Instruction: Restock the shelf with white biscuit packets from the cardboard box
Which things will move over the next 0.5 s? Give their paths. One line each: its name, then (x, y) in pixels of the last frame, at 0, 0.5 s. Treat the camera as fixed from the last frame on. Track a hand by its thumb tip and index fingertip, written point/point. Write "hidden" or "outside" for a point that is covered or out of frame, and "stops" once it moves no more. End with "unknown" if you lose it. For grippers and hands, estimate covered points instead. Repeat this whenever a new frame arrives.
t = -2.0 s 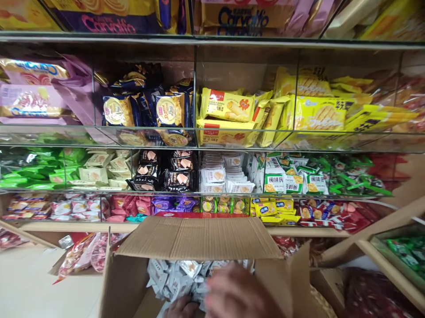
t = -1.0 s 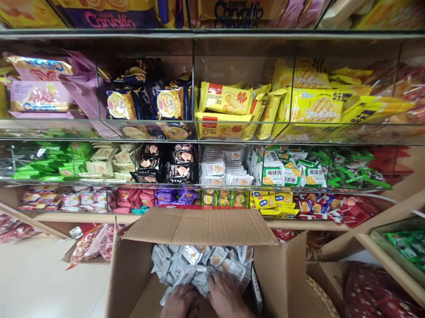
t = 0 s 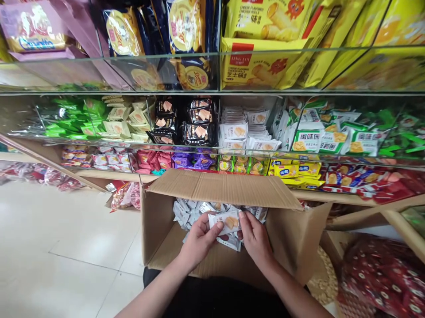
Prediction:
left hand: (225, 224)/(223, 220) (215, 214)/(217, 227)

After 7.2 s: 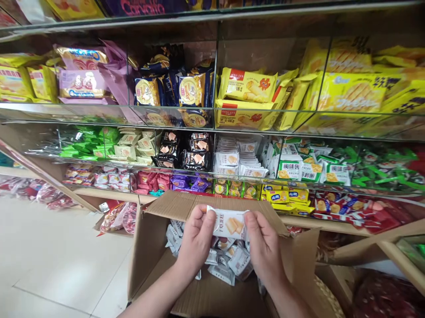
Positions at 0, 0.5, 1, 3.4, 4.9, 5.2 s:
white biscuit packet: (228, 223) (222, 233) (221, 228) (243, 166) (219, 225) (220, 226)
left hand: (215, 212)/(214, 217) (205, 216)/(203, 225) (202, 211)/(202, 220) unknown
right hand: (248, 216)/(244, 232) (244, 223)/(238, 233) (243, 215)/(236, 224) (248, 169)/(243, 167) (242, 209)/(239, 225) (242, 208)/(237, 222)

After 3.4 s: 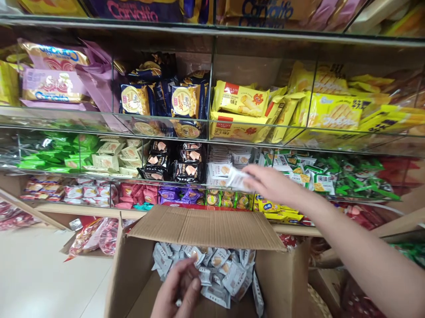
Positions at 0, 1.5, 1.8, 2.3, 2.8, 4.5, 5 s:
white biscuit packet: (239, 179) (217, 248) (218, 248) (216, 250) (215, 250) (242, 159) (240, 159)
right hand: (244, 182)/(239, 180) (241, 228)/(238, 246) (241, 227)/(235, 242) (241, 238)/(234, 247) (238, 235)/(234, 248) (252, 160)/(251, 159) (240, 160)/(242, 162)

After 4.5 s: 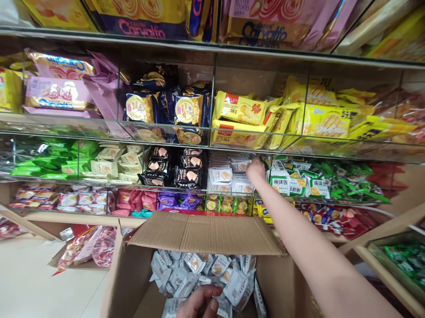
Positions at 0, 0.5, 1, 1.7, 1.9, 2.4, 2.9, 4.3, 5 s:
white biscuit packet: hidden hidden hidden hidden (215, 270) (214, 294) (217, 303) (239, 165) (240, 169)
right hand: (251, 166)/(250, 164) (239, 165)/(241, 167) (241, 167)/(249, 162) (224, 258)/(215, 250) (220, 275)/(213, 262) (229, 271)/(223, 282) (236, 274)/(231, 288) (239, 171)/(245, 162) (244, 181)/(244, 171)

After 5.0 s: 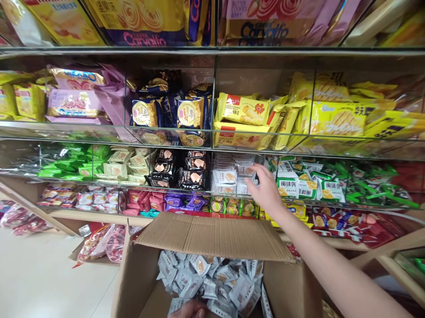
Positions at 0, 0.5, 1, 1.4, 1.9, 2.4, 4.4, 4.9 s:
white biscuit packet: hidden hidden hidden (222, 303) (225, 307) (226, 317) (248, 173) (248, 173)
right hand: (249, 182)/(249, 172) (225, 311)/(213, 290) (232, 283)/(224, 287) (232, 279)/(230, 287) (238, 277)/(238, 296) outside/(221, 313) (239, 219)/(233, 208) (227, 299)/(217, 299)

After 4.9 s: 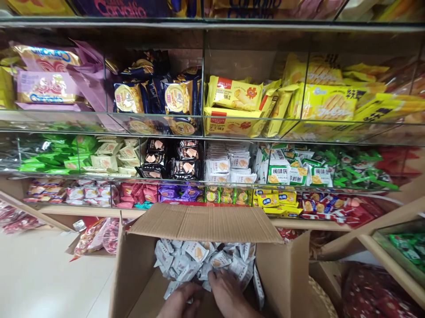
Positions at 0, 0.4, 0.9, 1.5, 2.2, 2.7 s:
white biscuit packet: hidden hidden hidden (219, 287) (217, 276) (224, 252)
left hand: (198, 301)/(203, 292) (195, 297)/(199, 289) (201, 296)/(202, 271) (210, 276)/(216, 286) (204, 261)/(210, 250) (212, 245)/(216, 234)

